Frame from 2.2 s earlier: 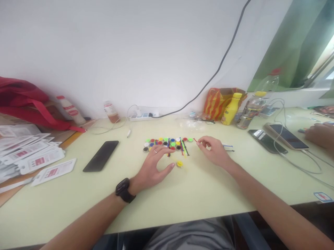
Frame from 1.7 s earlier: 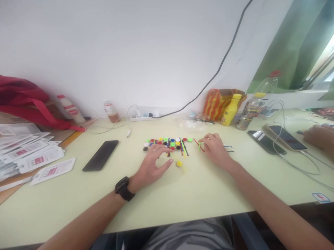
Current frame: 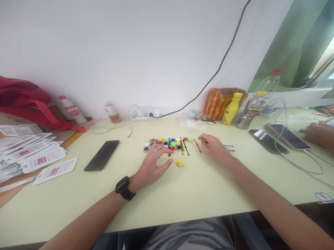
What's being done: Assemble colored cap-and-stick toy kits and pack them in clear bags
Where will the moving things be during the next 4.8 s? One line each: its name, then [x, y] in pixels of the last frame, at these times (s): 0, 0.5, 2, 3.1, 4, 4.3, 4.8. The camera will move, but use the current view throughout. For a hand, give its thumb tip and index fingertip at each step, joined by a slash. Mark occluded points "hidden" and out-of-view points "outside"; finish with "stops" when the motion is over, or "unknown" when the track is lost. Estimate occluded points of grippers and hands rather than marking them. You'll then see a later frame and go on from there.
yellow cap-and-stick toy: [180, 164] [180, 164] [180, 164] [205, 161] [213, 153] [216, 153] [222, 154]
green cap: [191, 140] [195, 148] [182, 183] [182, 183] [175, 169] [175, 165] [176, 161]
green stick: [197, 140] [200, 144] [187, 155] [210, 154] [210, 153] [200, 144] [171, 163]
left hand: [170, 160]/[173, 155] [173, 164]/[176, 158] [172, 162]/[175, 157] [178, 177]/[183, 168] [179, 174]/[176, 171] [181, 172]/[178, 166] [179, 166]/[181, 159]
right hand: [203, 142]/[198, 141] [207, 144]/[205, 146] [193, 154]/[190, 156] [214, 148]/[214, 151] [213, 156]/[215, 156] [205, 141]/[202, 147] [182, 161]/[178, 162]

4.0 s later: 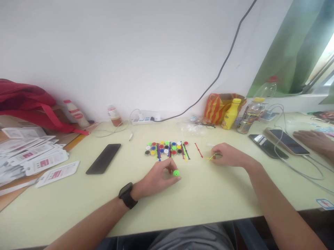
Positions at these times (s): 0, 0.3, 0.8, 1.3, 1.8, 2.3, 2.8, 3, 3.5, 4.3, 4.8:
yellow cap-and-stick toy: [214, 158] [217, 158] [223, 158] stops
green cap: [176, 173] [177, 169] [177, 165] [177, 165] [178, 167] [179, 164] [179, 162] [178, 161] [176, 160] [173, 159] [175, 160]
green stick: [211, 158] [201, 148] [173, 167] [175, 166] [177, 167] [181, 170] [179, 167] [179, 161] [177, 162] [174, 160] [176, 162]
left hand: [180, 178]/[177, 174] [182, 176]/[180, 170] [180, 169]/[182, 163] [178, 169]/[180, 164] [178, 172]/[180, 169] [178, 166]/[179, 163] [177, 165]/[178, 159] [177, 165]/[177, 159] [176, 162]/[176, 156] [170, 158]/[173, 154] [173, 159]/[176, 158]
right hand: [214, 161]/[217, 161] [207, 145]/[204, 152] [184, 165]/[180, 165] [183, 164]/[181, 163] [183, 164]/[181, 163] [188, 159]/[182, 156] [187, 164]/[182, 149] [188, 160]/[198, 180] [187, 158]/[191, 163] [186, 178]/[179, 168] [186, 169]/[181, 153]

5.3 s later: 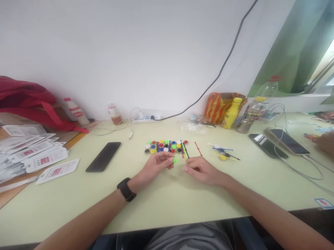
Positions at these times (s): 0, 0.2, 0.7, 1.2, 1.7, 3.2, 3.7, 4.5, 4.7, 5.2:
green cap: [175, 160] [175, 161] [177, 162] [177, 160] [178, 163] [178, 161] [178, 161] [185, 174] hidden hidden
green stick: [175, 161] [176, 161] [178, 162] [177, 160] [178, 163] [178, 162] [178, 166] [181, 173] [193, 169] [217, 157]
left hand: [174, 160]/[175, 159] [175, 160]/[175, 159] [176, 162]/[176, 160] [175, 162]/[174, 159] [178, 166]/[177, 161] [177, 165]/[176, 161] [177, 164]/[176, 160] [176, 166]/[177, 161] [175, 164]/[177, 162] [179, 170]/[180, 173]
right hand: [184, 170]/[197, 177] [183, 169]/[187, 170] [185, 165]/[183, 150] [188, 159]/[197, 171] [183, 167]/[184, 165] [187, 162]/[186, 173] [184, 165]/[182, 161] [188, 176]/[190, 178] [198, 172]/[200, 175] [222, 160]/[224, 164]

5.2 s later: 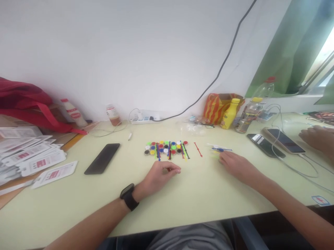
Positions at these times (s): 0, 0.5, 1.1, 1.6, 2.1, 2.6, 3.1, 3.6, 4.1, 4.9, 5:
green stick: [217, 157] [220, 158] [227, 161] stops
red stick: [198, 149] [197, 147] [194, 146] [195, 140] [191, 142] [189, 142] [189, 141] [189, 144] [195, 145] [187, 168] [186, 164]
red cap: [186, 143] [186, 143] [186, 143] [186, 143] [186, 143] [186, 143] [186, 143] [186, 143] [190, 146] [179, 174] [179, 171]
left hand: [179, 171]/[180, 174] [177, 166]/[182, 170] [166, 166]/[162, 185] [169, 160]/[170, 178] [172, 161]/[171, 178] [175, 164]/[174, 181] [174, 164]/[174, 180] [174, 164]/[172, 181] [173, 163]/[173, 177] [181, 180]/[182, 177] [180, 177]/[180, 174]
right hand: [221, 160]/[223, 164] [202, 154]/[200, 155] [200, 148]/[198, 151] [199, 145]/[194, 142] [197, 144]/[193, 146] [197, 145]/[193, 146] [196, 144]/[191, 146] [194, 147]/[189, 148] [201, 148]/[196, 150] [193, 166]/[190, 170] [191, 164]/[188, 166]

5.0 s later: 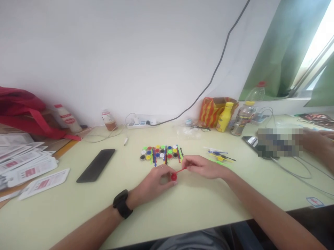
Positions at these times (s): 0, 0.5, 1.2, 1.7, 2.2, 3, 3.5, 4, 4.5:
red stick: [181, 170] [170, 169] [171, 171] [172, 173] [175, 172] [175, 171] [172, 167] stops
red cap: [174, 176] [171, 169] [171, 170] [171, 174] [172, 168] [173, 168] [171, 166] [172, 168] [176, 174]
left hand: [176, 182]/[176, 180] [176, 175]/[178, 166] [172, 173]/[173, 171] [174, 177]/[175, 175] [173, 169]/[171, 166] [173, 171]/[171, 168] [172, 172]/[167, 167] [173, 175]/[167, 163] [177, 180]/[174, 165]
right hand: [187, 169]/[185, 171] [176, 169]/[170, 164] [178, 170]/[177, 167] [178, 169]/[177, 166] [183, 161]/[181, 144] [180, 162]/[187, 170] [183, 156]/[188, 165] [179, 166]/[184, 171] [175, 177]/[181, 180]

